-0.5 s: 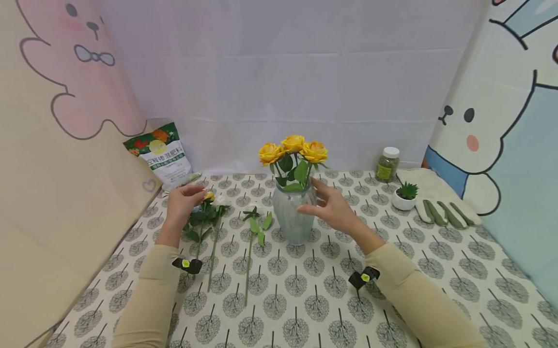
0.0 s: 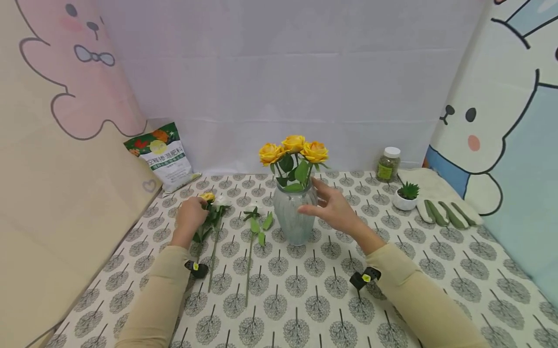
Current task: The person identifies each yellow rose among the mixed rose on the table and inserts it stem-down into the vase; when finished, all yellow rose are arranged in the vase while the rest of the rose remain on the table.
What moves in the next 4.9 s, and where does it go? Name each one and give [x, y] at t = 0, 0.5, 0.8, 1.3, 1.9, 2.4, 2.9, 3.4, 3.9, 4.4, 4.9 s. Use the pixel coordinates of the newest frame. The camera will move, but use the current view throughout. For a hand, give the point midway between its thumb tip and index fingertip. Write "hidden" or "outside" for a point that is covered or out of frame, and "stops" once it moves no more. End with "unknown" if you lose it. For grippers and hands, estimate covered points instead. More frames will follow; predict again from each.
yellow rose with leafy stem: [208, 200] [206, 201] [204, 195] [197, 172] [180, 152] [164, 148] [150, 150] [145, 153] [156, 156] [191, 161] [206, 155]
left hand: [205, 207] [203, 210] [202, 204] [197, 181] [185, 165] [175, 164] [171, 158] [168, 159] [181, 159] [209, 166] [222, 160]

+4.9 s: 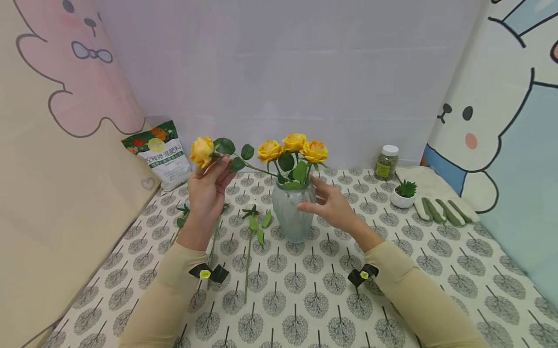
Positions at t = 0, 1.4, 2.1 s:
yellow rose with leafy stem: [205, 152] [256, 139] [274, 147]
left hand: [221, 158] [265, 153] [278, 162]

